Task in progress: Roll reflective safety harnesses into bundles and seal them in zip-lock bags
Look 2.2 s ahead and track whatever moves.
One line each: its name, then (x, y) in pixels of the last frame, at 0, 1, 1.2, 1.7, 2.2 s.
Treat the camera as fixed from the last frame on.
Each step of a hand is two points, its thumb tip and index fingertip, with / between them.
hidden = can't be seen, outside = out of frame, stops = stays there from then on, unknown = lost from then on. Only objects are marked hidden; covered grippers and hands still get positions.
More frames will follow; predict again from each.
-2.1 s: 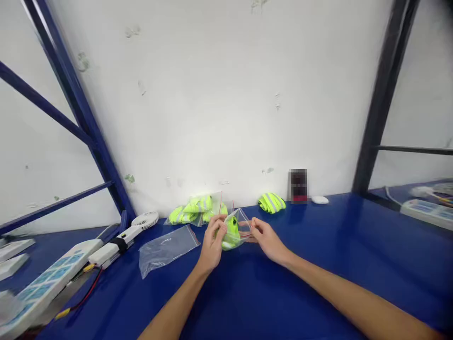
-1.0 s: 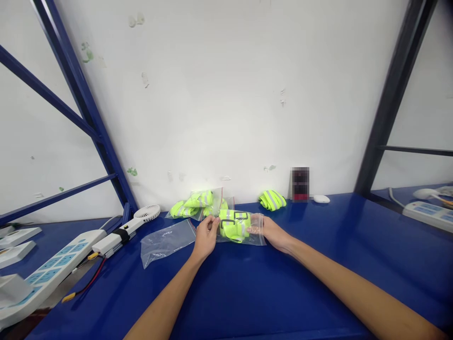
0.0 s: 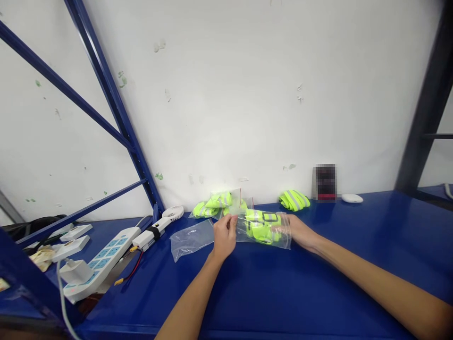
neon reflective harness: (264, 228) (266, 232) (265, 233) (265, 233) (299, 214)
clear zip-lock bag: (260, 230) (195, 236) (202, 235) (199, 235) (198, 236)
left hand: (236, 217)/(234, 230) (172, 229)/(163, 241) (186, 226)/(178, 219) (211, 236)/(205, 226) (203, 232)/(205, 227)
right hand: (273, 229)/(266, 221) (272, 225)/(270, 215) (271, 227)/(266, 220) (271, 228)/(267, 220) (306, 206)/(312, 199)

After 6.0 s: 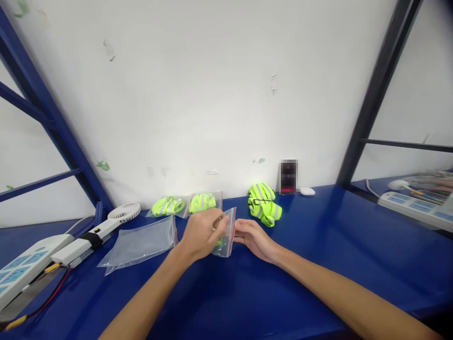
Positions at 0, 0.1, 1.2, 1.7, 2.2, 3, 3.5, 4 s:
neon reflective harness: (216, 236) (216, 236) (205, 236) (203, 235) (214, 234) (219, 232) stops
clear zip-lock bag: (222, 233) (221, 232) (214, 239) (214, 236) (222, 233) (226, 233) (224, 231) (224, 235)
left hand: (226, 221)/(224, 223) (226, 220)/(222, 230) (232, 236)/(223, 243) (229, 235)/(226, 248) (196, 221)/(207, 216) (205, 222)/(206, 214) (197, 221)/(201, 216) (196, 221)/(200, 216)
right hand: (235, 226)/(233, 233) (232, 231)/(233, 236) (232, 236)/(230, 244) (232, 234)/(240, 248) (240, 229)/(250, 227) (233, 239)/(230, 227) (233, 236)/(226, 225) (231, 237)/(228, 230)

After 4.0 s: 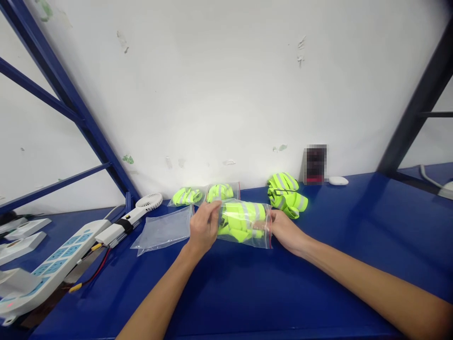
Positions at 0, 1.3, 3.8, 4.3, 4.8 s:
neon reflective harness: (241, 221) (252, 190) stops
clear zip-lock bag: (245, 224) (176, 230) (162, 226) stops
neon reflective harness: (220, 193) (220, 193) (220, 193) (220, 193) (224, 221)
clear zip-lock bag: (224, 193) (224, 193) (224, 193) (224, 193) (232, 221)
left hand: (216, 209)/(220, 204) (164, 231)/(163, 221) unknown
right hand: (252, 226)/(248, 219) (258, 183)/(256, 181) (258, 216)/(256, 222) (260, 216)/(257, 223) (254, 215)/(256, 223)

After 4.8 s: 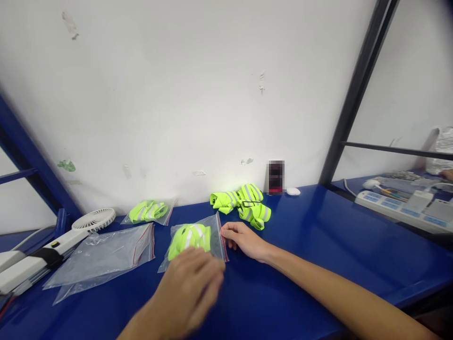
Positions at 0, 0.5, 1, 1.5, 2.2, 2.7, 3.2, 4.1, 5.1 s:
neon reflective harness: (189, 240) (186, 246) (189, 245) (201, 243) (205, 240) (206, 244) (205, 248) (207, 254) (219, 225)
clear zip-lock bag: (197, 240) (199, 250) (199, 248) (209, 243) (209, 240) (209, 244) (207, 247) (206, 252) (101, 251)
right hand: (220, 232)/(222, 240) (216, 243)/(217, 250) (221, 235)/(227, 245) (223, 239)/(224, 240) (221, 244)/(219, 225) (222, 249)/(221, 232) (219, 258)/(217, 239) (220, 263)/(220, 252) (226, 221)/(224, 209)

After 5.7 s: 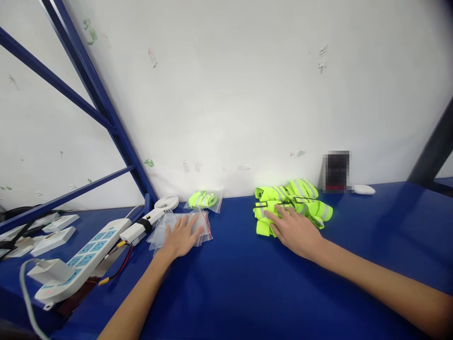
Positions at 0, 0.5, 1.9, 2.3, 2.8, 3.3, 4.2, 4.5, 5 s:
neon reflective harness: (270, 217) (269, 213) (286, 208) stops
neon reflective harness: (202, 200) (202, 200) (238, 218) (240, 219) (241, 219) (253, 224) (250, 221) (247, 219) (256, 244)
clear zip-lock bag: (206, 201) (206, 201) (245, 219) (249, 221) (251, 221) (259, 227) (258, 222) (253, 220) (260, 243)
right hand: (273, 223)/(266, 213) (270, 216)/(268, 210) (262, 230)/(262, 240) (266, 231)/(269, 242) (268, 230)/(266, 240) (274, 228)/(286, 234) (278, 228)/(268, 212) (276, 232)/(265, 214) (282, 258)/(270, 244)

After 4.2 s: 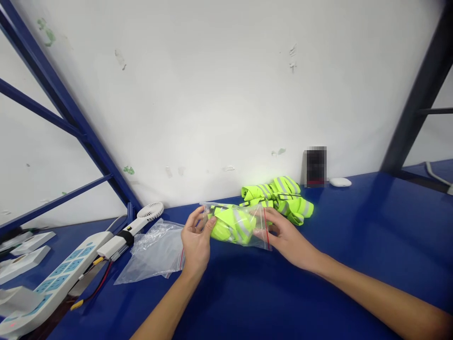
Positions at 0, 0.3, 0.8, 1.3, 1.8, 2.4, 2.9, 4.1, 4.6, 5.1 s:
neon reflective harness: (232, 225) (230, 224) (237, 249) (254, 280) (279, 259) (256, 236) (253, 268) (250, 244) (257, 259) (260, 266)
clear zip-lock bag: (239, 226) (233, 225) (239, 249) (234, 287) (149, 252) (166, 249) (170, 242) (165, 241) stops
left hand: (215, 218)/(204, 209) (209, 215)/(202, 210) (211, 245)/(201, 236) (191, 287)/(180, 269) (119, 247)/(114, 235) (170, 247)/(172, 234) (183, 232)/(180, 221) (217, 230)/(232, 220) (221, 222)/(229, 212) (242, 300)/(247, 238)
right hand: (256, 231)/(247, 215) (253, 235)/(244, 218) (257, 264)/(247, 249) (280, 278)/(265, 260) (286, 241)/(282, 240) (264, 219)/(267, 216) (259, 246)/(265, 246) (268, 232)/(250, 225) (261, 241)/(254, 230) (266, 222)/(263, 212)

